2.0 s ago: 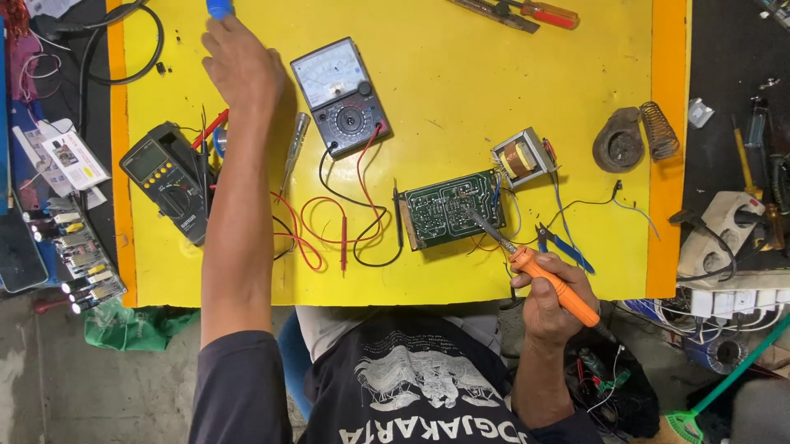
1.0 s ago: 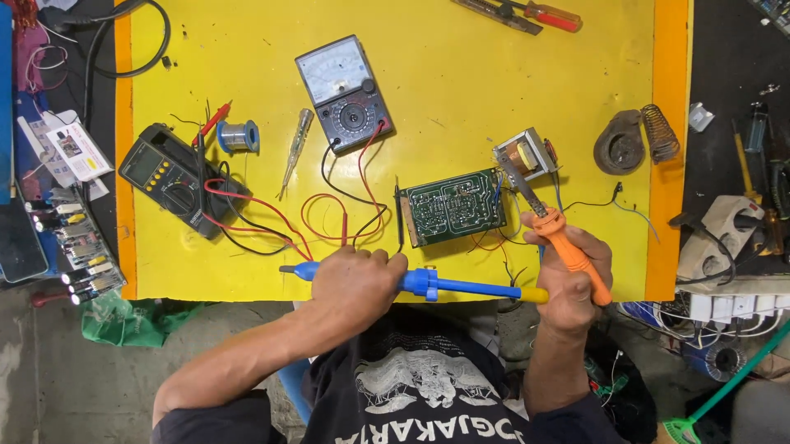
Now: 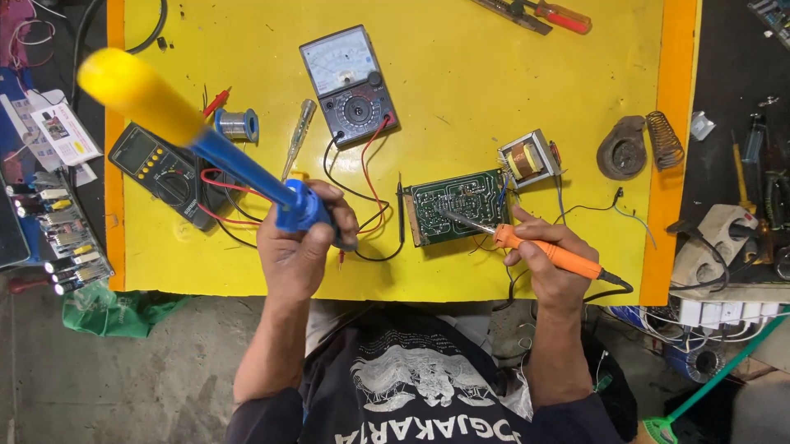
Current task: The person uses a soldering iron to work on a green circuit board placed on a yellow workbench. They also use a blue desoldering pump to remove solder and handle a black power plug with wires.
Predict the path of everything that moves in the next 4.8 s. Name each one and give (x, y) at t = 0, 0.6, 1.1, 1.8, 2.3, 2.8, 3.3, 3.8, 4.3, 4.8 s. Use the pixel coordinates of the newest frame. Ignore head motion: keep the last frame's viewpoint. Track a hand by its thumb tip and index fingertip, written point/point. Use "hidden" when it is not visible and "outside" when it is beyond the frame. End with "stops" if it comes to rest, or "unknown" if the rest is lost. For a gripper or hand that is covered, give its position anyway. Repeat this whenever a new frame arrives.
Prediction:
orange soldering iron: (523, 244) (523, 240) (519, 239) (517, 238) (519, 238) (517, 235) (516, 235) (522, 235) (533, 226) (553, 190)
blue desoldering pump with yellow cap: (286, 201) (312, 189) (379, 206) (372, 205) (326, 200) (294, 218) (307, 195) (288, 196) (322, 224) (387, 230)
left hand: (325, 234)/(336, 196) (352, 197)/(346, 168) (410, 225)/(401, 207) (405, 221)/(396, 203) (308, 215)/(342, 180) (275, 248)/(311, 189) (294, 234)/(325, 158) (274, 234)/(305, 161) (319, 225)/(347, 204) (424, 243)/(411, 232)
right hand: (521, 247)/(520, 236) (520, 241)/(519, 233) (517, 239)/(513, 230) (515, 238)/(511, 229) (515, 241)/(513, 233) (515, 235)/(510, 227) (514, 238)/(511, 228) (523, 236)/(519, 226) (517, 235)/(526, 214) (545, 205)/(551, 177)

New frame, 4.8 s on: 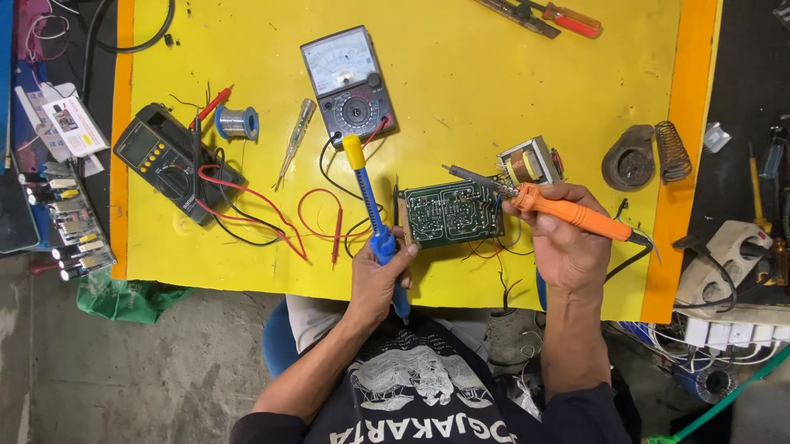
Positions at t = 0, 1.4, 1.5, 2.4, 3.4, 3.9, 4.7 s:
orange soldering iron: (543, 203) (508, 191) stops
blue desoldering pump with yellow cap: (379, 234) (374, 238) (374, 238) (373, 237) (374, 236) (374, 236) (288, 247)
left hand: (415, 250)/(404, 237) (415, 256)/(404, 240) (415, 256)/(404, 241) (414, 255)/(403, 239) (413, 252)/(404, 236) (410, 251)/(402, 234) (291, 295)/(306, 201)
right hand: (534, 218)/(542, 190) (504, 182)/(504, 178) stops

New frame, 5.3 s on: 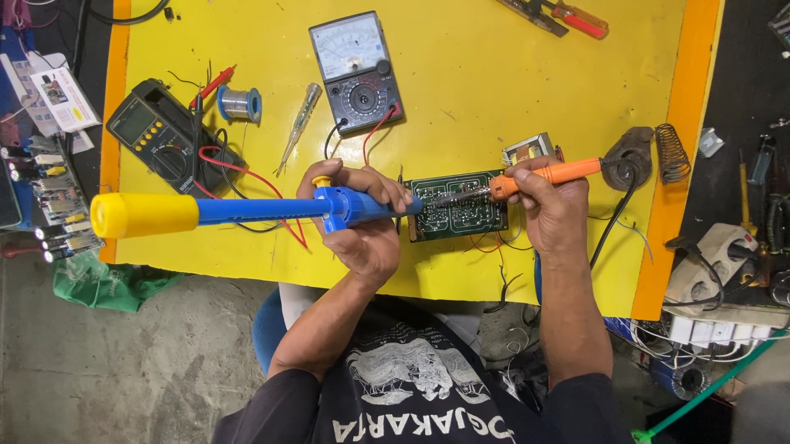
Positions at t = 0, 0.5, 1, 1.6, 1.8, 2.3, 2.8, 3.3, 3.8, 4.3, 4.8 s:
orange soldering iron: (517, 184) (521, 188) (518, 207) (518, 207) (518, 207) (517, 208) (519, 213) (517, 212) (517, 212) (518, 213) (539, 227)
blue desoldering pump with yellow cap: (315, 207) (308, 209) (314, 207) (314, 207) (314, 206) (328, 196) (290, 206) (309, 202) (322, 197) (327, 210) (253, 147)
left hand: (323, 255)/(331, 167) (314, 253)/(324, 169) (319, 248)/(331, 168) (319, 248)/(333, 168) (320, 246)/(331, 165) (332, 236)/(344, 157) (288, 249)/(304, 164) (309, 244)/(324, 162) (327, 238)/(338, 157) (330, 250)/(348, 176) (289, 158)/(240, 131)
right hand: (516, 172)/(514, 168) (523, 178)/(519, 172) (522, 200)/(520, 192) (522, 199)/(521, 192) (524, 201)/(524, 194) (521, 200)/(520, 193) (525, 206)/(522, 199) (523, 205)/(521, 199) (523, 206)/(521, 199) (523, 207)/(520, 200) (545, 228)/(547, 216)

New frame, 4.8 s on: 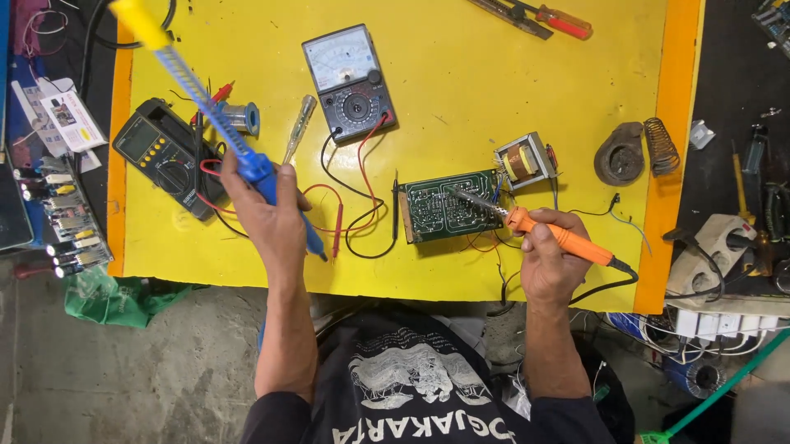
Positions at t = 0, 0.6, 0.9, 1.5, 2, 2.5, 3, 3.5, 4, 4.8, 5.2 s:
orange soldering iron: (531, 226) (508, 247) (508, 247) (505, 242) (506, 241) (505, 238) (509, 237) (507, 225) (513, 223) (526, 233) (523, 232)
blue desoldering pump with yellow cap: (251, 160) (290, 167) stops
left hand: (284, 169)/(237, 146) (379, 210)/(372, 192) (412, 233)/(403, 218) (409, 234)/(401, 218) (409, 235)/(401, 217) (409, 234)/(400, 218) (409, 234)/(397, 212) (410, 234)/(395, 209) (410, 233)/(396, 209) (396, 218)/(401, 205) (420, 221)/(419, 205)
right hand: (536, 226)/(538, 214) (505, 248)/(507, 237) (506, 247)/(508, 236) (504, 242)/(507, 229) (506, 242)/(507, 229) (507, 238)/(505, 225) (511, 238)/(512, 225) (509, 223)/(508, 213) (521, 223)/(516, 211) (536, 236)/(532, 222) (531, 235)/(527, 220)

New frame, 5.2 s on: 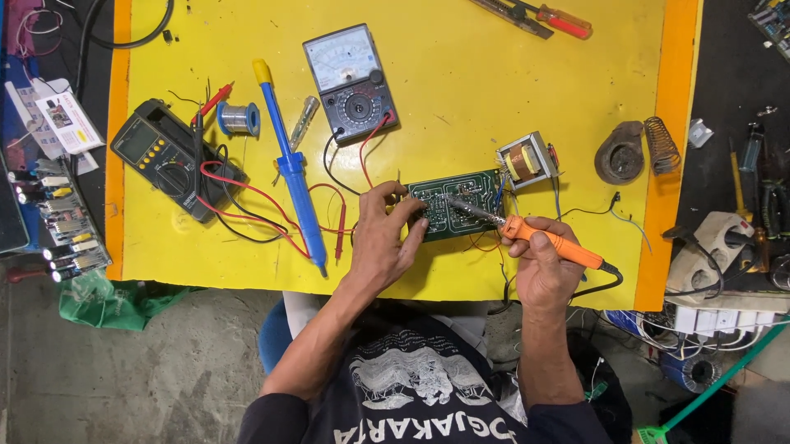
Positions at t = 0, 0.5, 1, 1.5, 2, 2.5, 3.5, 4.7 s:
orange soldering iron: (526, 232) (528, 230) (538, 238) (527, 236) (513, 240) (516, 238) (531, 239) (583, 242)
blue desoldering pump with yellow cap: (291, 166) (291, 166) (287, 165) (290, 163) (290, 163) (290, 163) (294, 163) (394, 287)
left hand: (424, 221)/(423, 205) (344, 212)/(345, 201) (318, 215)/(303, 201) (386, 206)/(393, 196) (403, 213)/(405, 208) (406, 211)/(405, 207) (322, 190)/(296, 181) (380, 308)/(385, 277)
right hand: (534, 235)/(530, 220) (538, 233)/(536, 219) (548, 244)/(548, 230) (527, 238)/(534, 225) (514, 242)/(515, 229) (518, 239)/(519, 227) (537, 241)/(536, 227) (605, 274)/(601, 246)

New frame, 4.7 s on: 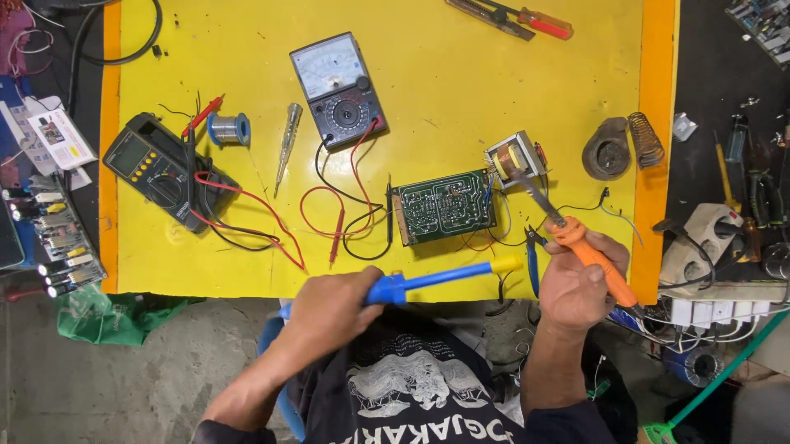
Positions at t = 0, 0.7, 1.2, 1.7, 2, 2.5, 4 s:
orange soldering iron: (573, 238) (508, 235) (506, 222) (505, 224) (499, 234) (497, 231) (515, 222)
blue desoldering pump with yellow cap: (389, 290) (417, 276) (256, 217) (273, 224) (281, 224) (291, 212) (363, 209)
left hand: (375, 311)/(380, 281) (399, 292)/(409, 264) (281, 233)/(278, 189) (260, 261)/(289, 188) (271, 263)/(296, 191) (291, 250)/(307, 176) (382, 219)/(366, 195)
right hand: (596, 268)/(591, 241) (523, 254)/(517, 233) (509, 219)/(506, 212) (509, 222)/(506, 213) (498, 238)/(497, 227) (497, 236)/(495, 224) (523, 230)/(522, 213)

